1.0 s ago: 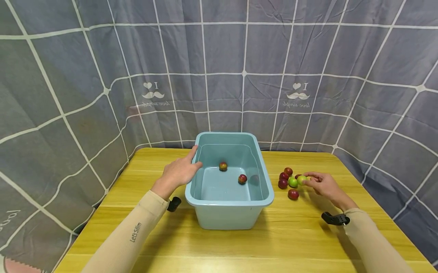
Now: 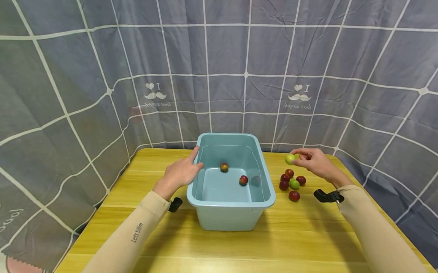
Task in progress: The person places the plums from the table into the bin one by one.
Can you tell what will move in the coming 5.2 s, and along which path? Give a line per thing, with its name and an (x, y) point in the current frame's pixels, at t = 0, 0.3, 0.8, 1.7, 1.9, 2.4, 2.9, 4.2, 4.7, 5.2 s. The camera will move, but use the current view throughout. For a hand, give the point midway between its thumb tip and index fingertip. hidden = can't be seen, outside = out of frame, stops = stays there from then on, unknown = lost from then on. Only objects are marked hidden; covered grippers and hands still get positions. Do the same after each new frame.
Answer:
green plum: (290, 159) (284, 155) (272, 147) (247, 139) (241, 140) (232, 145) (229, 152) (229, 176) stops
right hand: (289, 159) (283, 154) (270, 147) (244, 139) (238, 141) (230, 147) (226, 154) (232, 156) (244, 154) (261, 154)

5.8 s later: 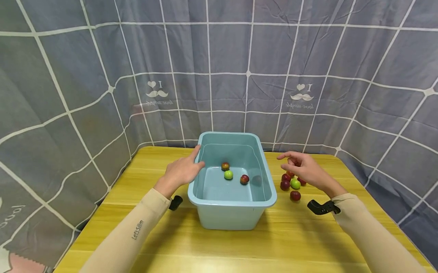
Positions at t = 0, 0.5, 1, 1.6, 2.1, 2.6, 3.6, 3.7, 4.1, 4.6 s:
dark red plum: (295, 196) (295, 196) (295, 196) (295, 196) (294, 196) (295, 195) (295, 196) (295, 195) (293, 190) (287, 178)
right hand: (277, 163) (287, 175) (292, 183) (294, 191) (293, 192) (292, 193) (293, 194) (293, 194) (290, 191) (285, 179)

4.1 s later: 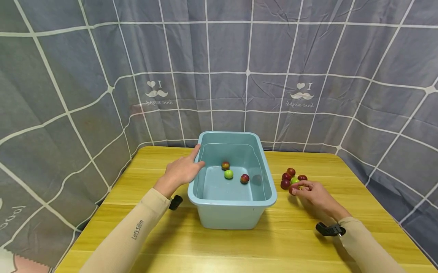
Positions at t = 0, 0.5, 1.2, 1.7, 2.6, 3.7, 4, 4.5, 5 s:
dark red plum: (293, 190) (287, 177) (276, 157) (264, 145) (243, 139) (242, 144) (239, 166) stops
right hand: (290, 190) (284, 179) (273, 158) (261, 146) (238, 141) (235, 146) (236, 146) (245, 144) (264, 144)

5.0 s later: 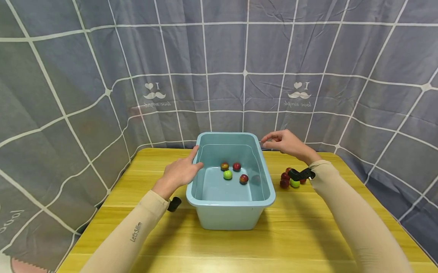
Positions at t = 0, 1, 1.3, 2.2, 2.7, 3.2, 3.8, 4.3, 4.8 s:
right hand: (261, 144) (286, 156) (290, 160) (296, 172) (299, 175) stops

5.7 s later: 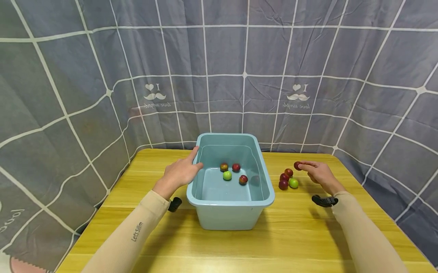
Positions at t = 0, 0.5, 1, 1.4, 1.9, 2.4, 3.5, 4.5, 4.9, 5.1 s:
dark red plum: (298, 165) (292, 154) (282, 145) (272, 141) (258, 138) (247, 138) (247, 171) stops
right hand: (298, 164) (291, 154) (281, 146) (271, 142) (256, 139) (242, 140) (236, 145) (267, 149) (278, 154) (281, 158)

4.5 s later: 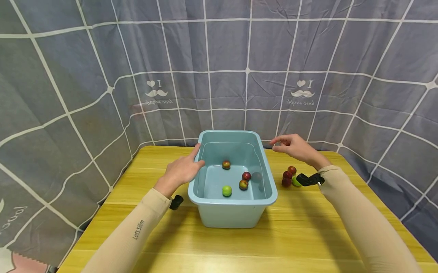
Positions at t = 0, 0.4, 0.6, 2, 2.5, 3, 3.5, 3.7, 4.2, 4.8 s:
green plum: (296, 182) (296, 182) (296, 182) (296, 182) (296, 182) (296, 181) (297, 181) (297, 180) (297, 173) (288, 154)
right hand: (270, 147) (281, 153) (284, 156) (295, 177) (295, 179) (295, 180) (295, 180) (295, 180) (295, 173) (285, 153)

